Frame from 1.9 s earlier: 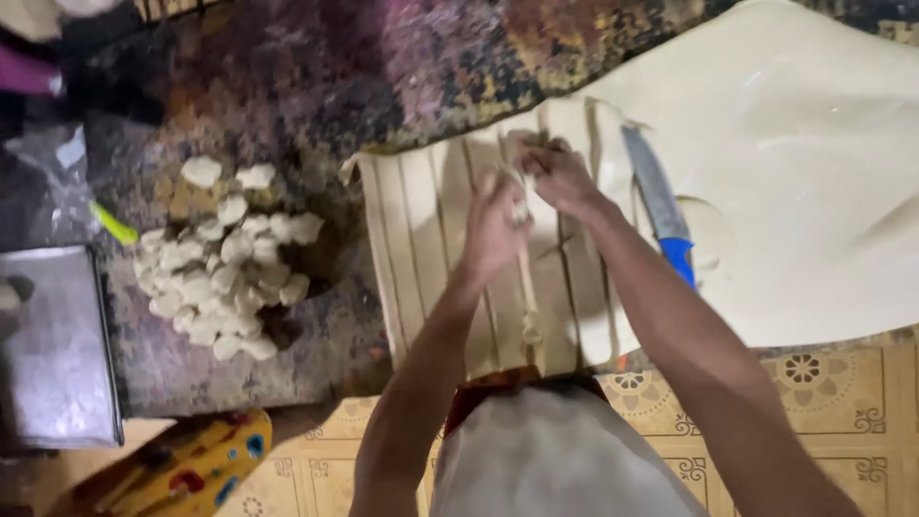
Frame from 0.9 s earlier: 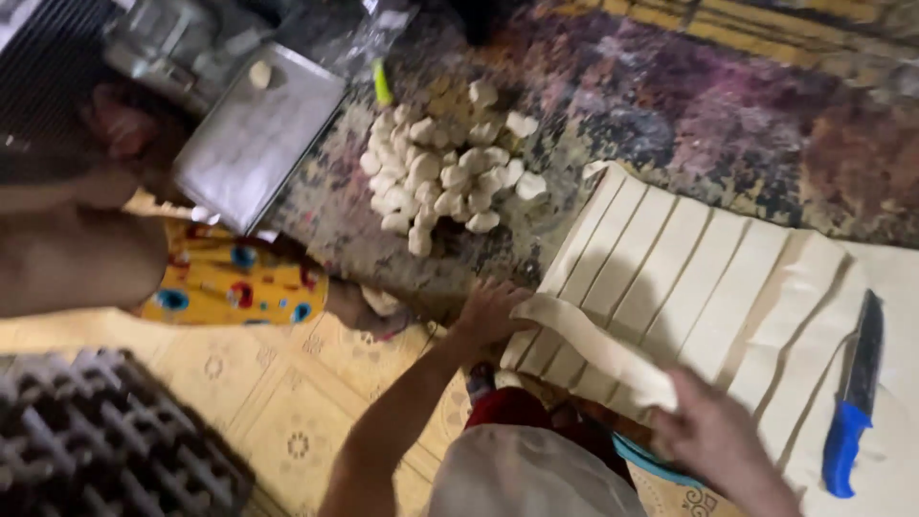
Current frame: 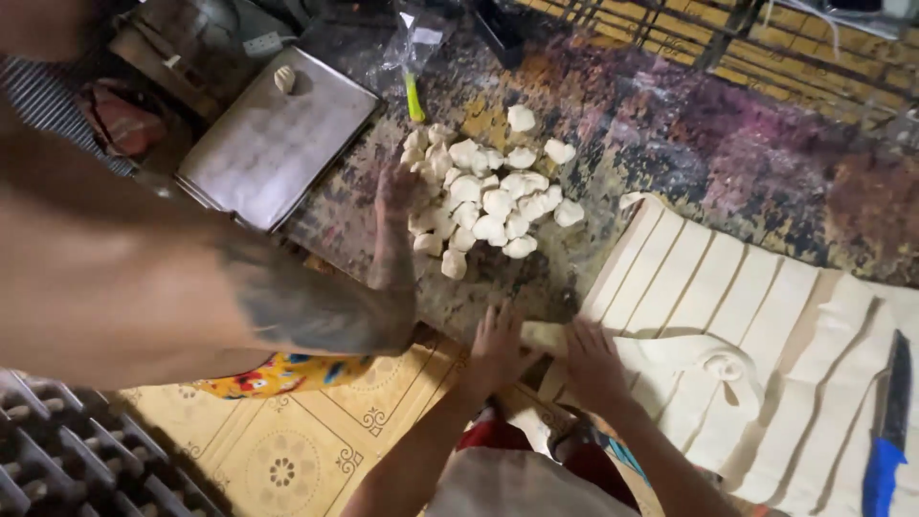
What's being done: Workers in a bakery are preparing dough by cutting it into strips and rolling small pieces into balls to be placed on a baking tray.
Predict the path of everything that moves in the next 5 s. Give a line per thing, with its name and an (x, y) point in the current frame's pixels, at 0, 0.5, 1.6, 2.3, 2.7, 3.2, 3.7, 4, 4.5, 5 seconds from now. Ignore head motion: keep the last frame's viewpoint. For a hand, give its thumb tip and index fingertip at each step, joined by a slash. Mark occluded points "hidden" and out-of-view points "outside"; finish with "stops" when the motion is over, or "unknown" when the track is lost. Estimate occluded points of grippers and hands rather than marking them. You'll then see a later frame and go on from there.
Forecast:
long dough strip: (661, 353) (704, 365) (698, 364) (709, 365) (712, 360) (713, 359) (719, 388) (716, 378) (725, 385) (719, 395)
small dough piece: hidden hidden hidden hidden hidden hidden (562, 316) (572, 264) stops
left hand: (539, 347)/(519, 309) (562, 373)/(558, 359) (565, 379)/(559, 368) (565, 347)/(561, 351) (588, 372)/(569, 337) (599, 349)/(592, 358) (567, 321)/(543, 303) (600, 375)/(591, 351) (619, 360)/(610, 364) (584, 318)/(560, 287)
right hand: (558, 357)/(566, 324) (569, 403)/(560, 370) (570, 402)/(559, 371) (578, 401)/(587, 393) (575, 363)/(570, 361) (594, 392)/(591, 355) (580, 391)/(590, 380) (603, 396)/(594, 365) (615, 405)/(614, 375) (603, 370)/(610, 354)

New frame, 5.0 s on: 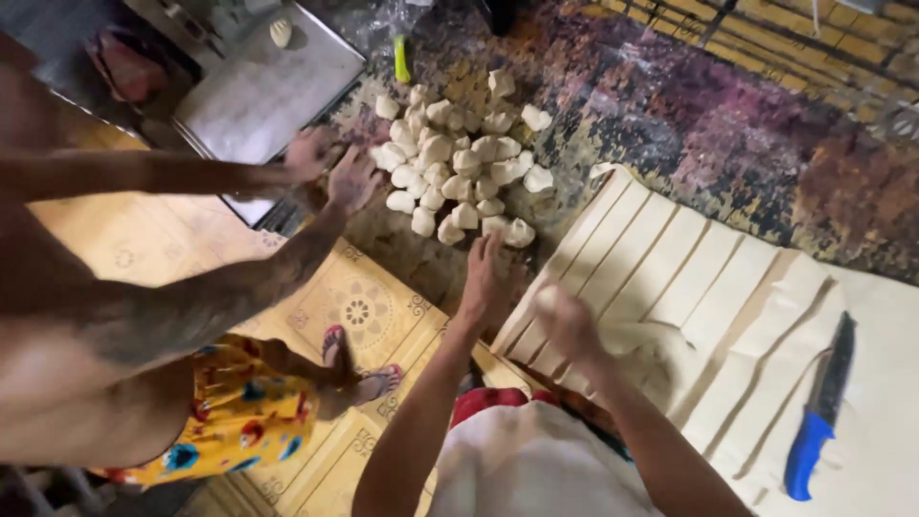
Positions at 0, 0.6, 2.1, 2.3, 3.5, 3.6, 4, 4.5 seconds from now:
long dough strip: (632, 345) (646, 347) (646, 360) (641, 363) (574, 330) (575, 325) (559, 341) (550, 311)
small dough piece: hidden hidden (574, 328) (568, 306) (574, 217) stops
small dough piece: hidden hidden hidden hidden hidden hidden (549, 274) (546, 216)
left hand: (525, 270)/(507, 239) (569, 321)/(572, 313) (591, 321)/(581, 323) (577, 302)/(568, 304) (578, 321)/(572, 314) (577, 314)/(569, 309) (561, 267)/(551, 261) (553, 331)/(550, 294)
right hand: (529, 315)/(539, 302) (576, 343)/(573, 318) (569, 355)/(582, 328) (573, 337)/(580, 340) (560, 346)/(569, 312) (566, 341)/(573, 322) (556, 340)/(565, 336) (544, 326)/(541, 301)

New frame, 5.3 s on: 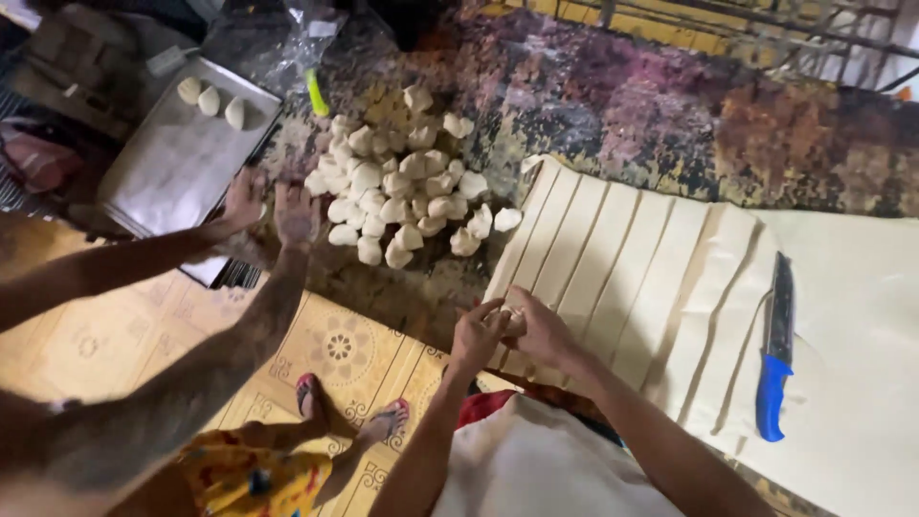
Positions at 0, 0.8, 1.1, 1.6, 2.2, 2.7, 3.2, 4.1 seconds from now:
long dough strip: (507, 317) (507, 323) (498, 319) (496, 304) (510, 311) (498, 322) (495, 356) (516, 350)
left hand: (509, 314)/(504, 299) (503, 304)/(503, 306) (495, 297)/(494, 306) (477, 262)/(455, 242) (519, 312)/(512, 301) (496, 289)/(488, 300) (497, 343)/(494, 323) (524, 339)/(513, 345)
right hand: (500, 340)/(505, 297) (505, 334)/(508, 320) (501, 336)/(514, 332) (476, 328)/(488, 303) (528, 329)/(515, 306) (500, 338)/(510, 336) (500, 362)/(489, 325) (522, 375)/(530, 365)

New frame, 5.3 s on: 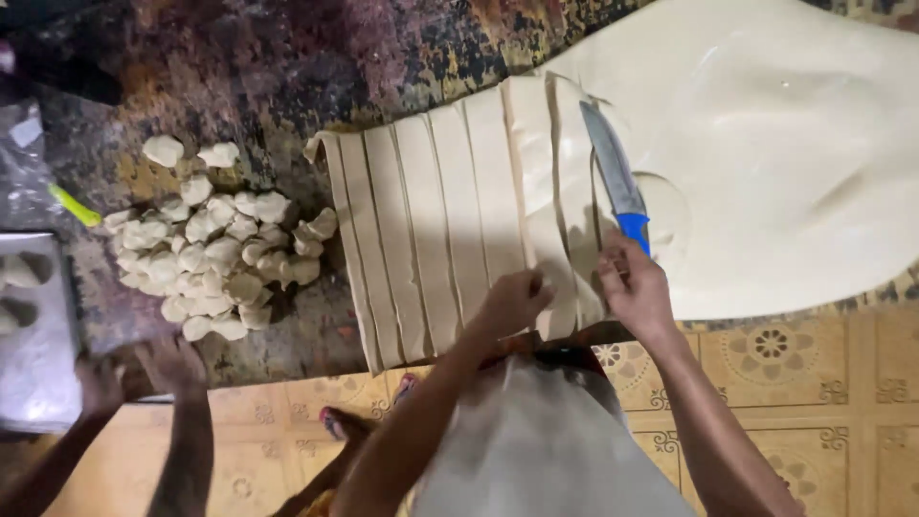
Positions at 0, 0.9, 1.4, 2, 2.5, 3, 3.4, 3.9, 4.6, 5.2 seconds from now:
long dough strip: (543, 215) (443, 325) (384, 366) (443, 313) (432, 321) (409, 349) (447, 315) (450, 323) (455, 312) (453, 322)
left hand: (558, 291)/(535, 299) (373, 351)/(357, 332) (379, 374)/(361, 354) (359, 397)/(345, 380) (348, 379)/(363, 383) (334, 352)/(322, 349) (387, 381)/(357, 353) (360, 376)/(370, 383) (386, 381)/(386, 371) (373, 355)/(376, 362)
right hand: (601, 266)/(603, 242) (522, 316)/(548, 258) (455, 414)/(438, 376) (384, 412)/(382, 386) (382, 406)/(370, 378) (364, 430)/(374, 414) (370, 415)/(348, 387) (400, 393)/(401, 376) (419, 381)/(395, 357) (390, 401)/(401, 376)

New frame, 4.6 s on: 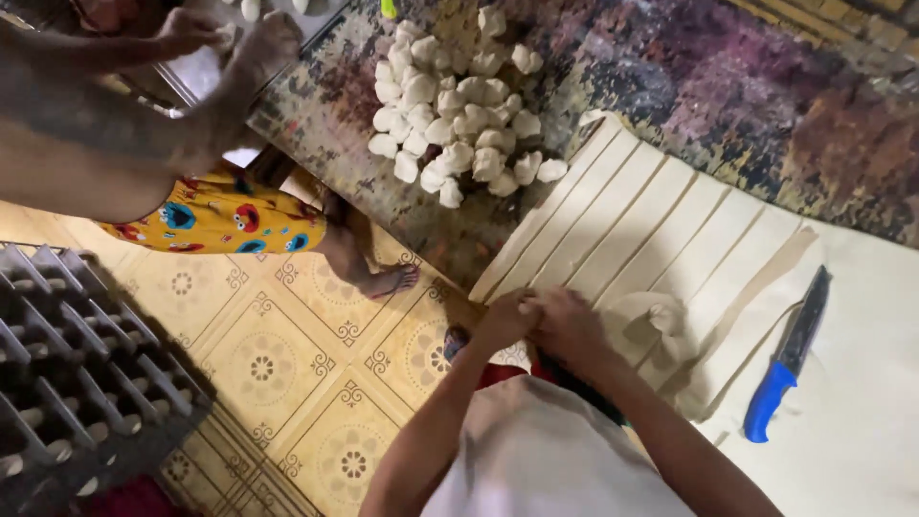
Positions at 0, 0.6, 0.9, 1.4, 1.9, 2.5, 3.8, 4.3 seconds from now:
long dough strip: (649, 312) (643, 316) (643, 323) (647, 325) (642, 325) (656, 338) (569, 318) (561, 298)
left hand: (543, 309)/(537, 303) (532, 283)/(520, 291) (512, 260)/(484, 224) (551, 309)/(553, 299) (537, 277)/(530, 281) (549, 311)/(556, 299) (554, 268)/(543, 280) (555, 295)/(558, 276)
right hand: (530, 334)/(529, 301) (524, 325)/(540, 317) (504, 310)/(516, 301) (559, 327)/(554, 307) (537, 327)/(547, 329) (583, 348)/(583, 322) (555, 317)/(561, 316) (558, 315)/(554, 285)

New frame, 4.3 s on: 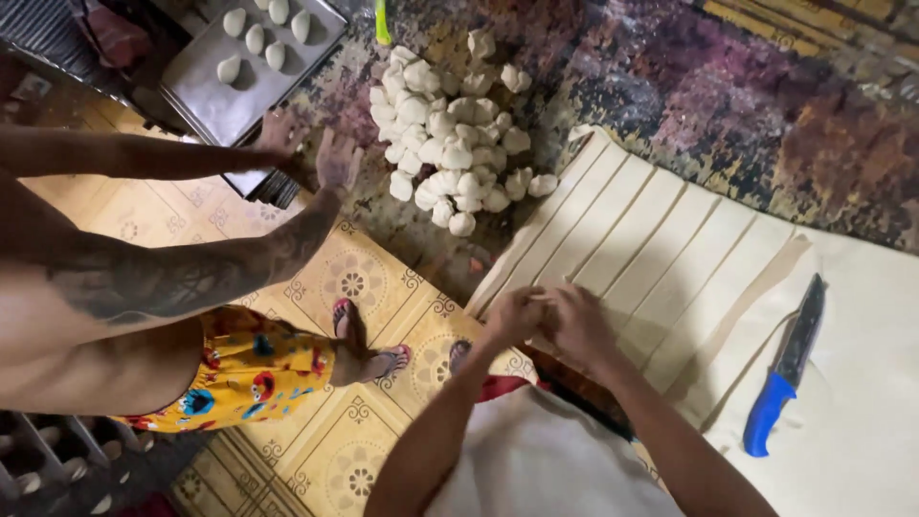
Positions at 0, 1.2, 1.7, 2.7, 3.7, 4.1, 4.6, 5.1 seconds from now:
blue-handled knife: (785, 368) (785, 368) (785, 368) (785, 368) (785, 368) (785, 368) (785, 368) (823, 354)
long dough strip: (549, 309) (566, 296) (546, 295) (561, 285) (547, 327) (510, 311) (582, 348) (728, 391)
left hand: (543, 306)/(546, 287) (533, 282)/(513, 231) (558, 291)/(551, 278) (533, 267)/(500, 225) (552, 311)/(544, 321) (513, 270)/(506, 277) (588, 354)/(591, 341) (731, 390)/(715, 375)
right hand: (545, 326)/(540, 297) (539, 296)/(559, 261) (542, 318)/(559, 302) (538, 311)/(542, 322) (540, 353)/(540, 315) (490, 321)/(500, 324) (584, 338)/(598, 320) (800, 396)/(831, 390)

